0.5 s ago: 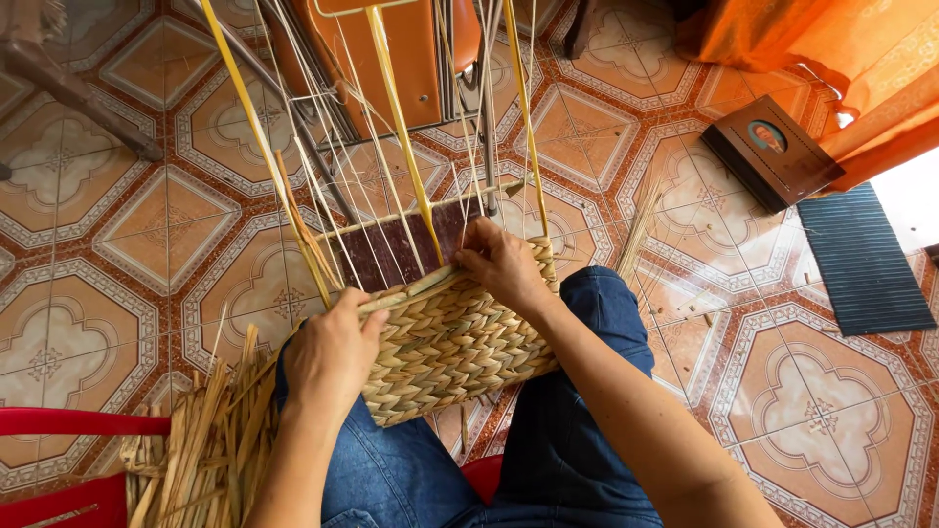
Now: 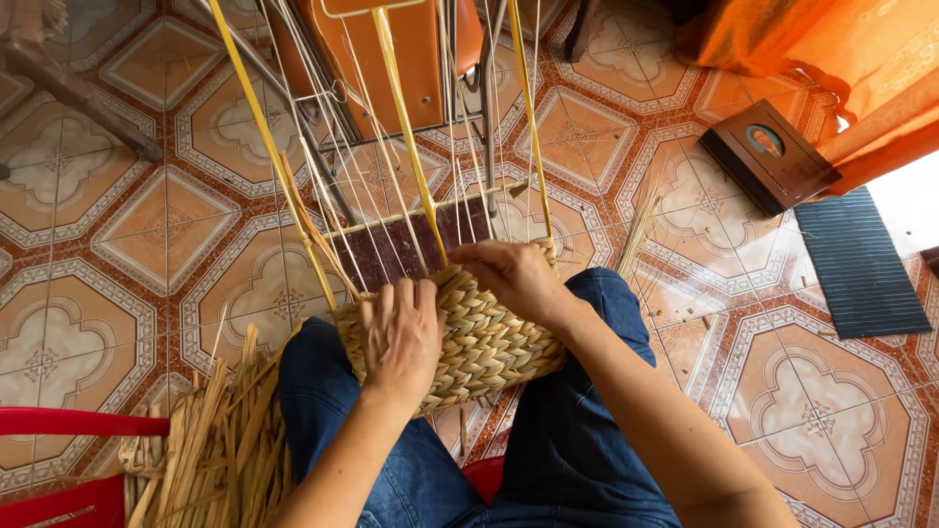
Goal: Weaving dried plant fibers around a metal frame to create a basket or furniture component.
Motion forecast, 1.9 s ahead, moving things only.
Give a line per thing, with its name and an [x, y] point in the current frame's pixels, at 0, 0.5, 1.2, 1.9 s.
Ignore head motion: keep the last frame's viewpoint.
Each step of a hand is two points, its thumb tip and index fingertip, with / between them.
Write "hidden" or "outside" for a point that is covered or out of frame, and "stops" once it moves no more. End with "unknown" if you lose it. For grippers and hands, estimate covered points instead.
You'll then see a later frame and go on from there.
dried plant fiber strand: [349, 285] [383, 356] [335, 218] [407, 211]
left hand: [430, 306]/[425, 294] [366, 388]/[377, 370] [433, 255]/[432, 248] [417, 245]/[415, 246]
right hand: [470, 261]/[459, 249] [469, 281]/[446, 253] [453, 254]/[452, 244] [455, 254]/[449, 242]

